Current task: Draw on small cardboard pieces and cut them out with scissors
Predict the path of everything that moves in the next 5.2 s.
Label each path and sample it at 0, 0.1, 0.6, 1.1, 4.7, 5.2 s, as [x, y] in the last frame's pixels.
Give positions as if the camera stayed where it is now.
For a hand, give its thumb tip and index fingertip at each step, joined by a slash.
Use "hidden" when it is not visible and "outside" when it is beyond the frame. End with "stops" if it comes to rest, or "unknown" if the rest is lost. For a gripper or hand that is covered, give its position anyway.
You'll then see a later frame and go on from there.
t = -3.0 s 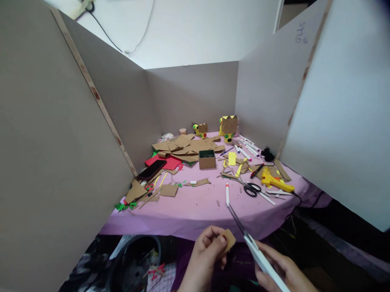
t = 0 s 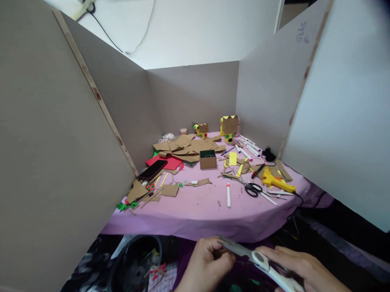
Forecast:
white-handled scissors: [261, 260] [261, 261] [242, 219] [248, 187] [235, 186] [235, 186]
small brown cardboard strip: [219, 231] [218, 230] [216, 223] [208, 201] [230, 130] [229, 130]
left hand: [238, 257]/[245, 262] [238, 257]/[246, 265] [218, 218]/[216, 219] [207, 203]/[201, 204] unknown
right hand: [274, 291]/[251, 256] outside/[250, 257] [237, 233]/[232, 213] [250, 191]/[250, 183] [233, 129]/[234, 128] [232, 129]/[232, 129]

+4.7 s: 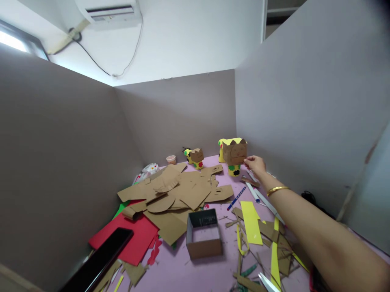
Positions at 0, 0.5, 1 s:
small brown cardboard strip: [238, 160] [237, 161] [239, 284]
right hand: [243, 158]/[244, 156] [242, 160]/[242, 159] [251, 276]/[258, 273]

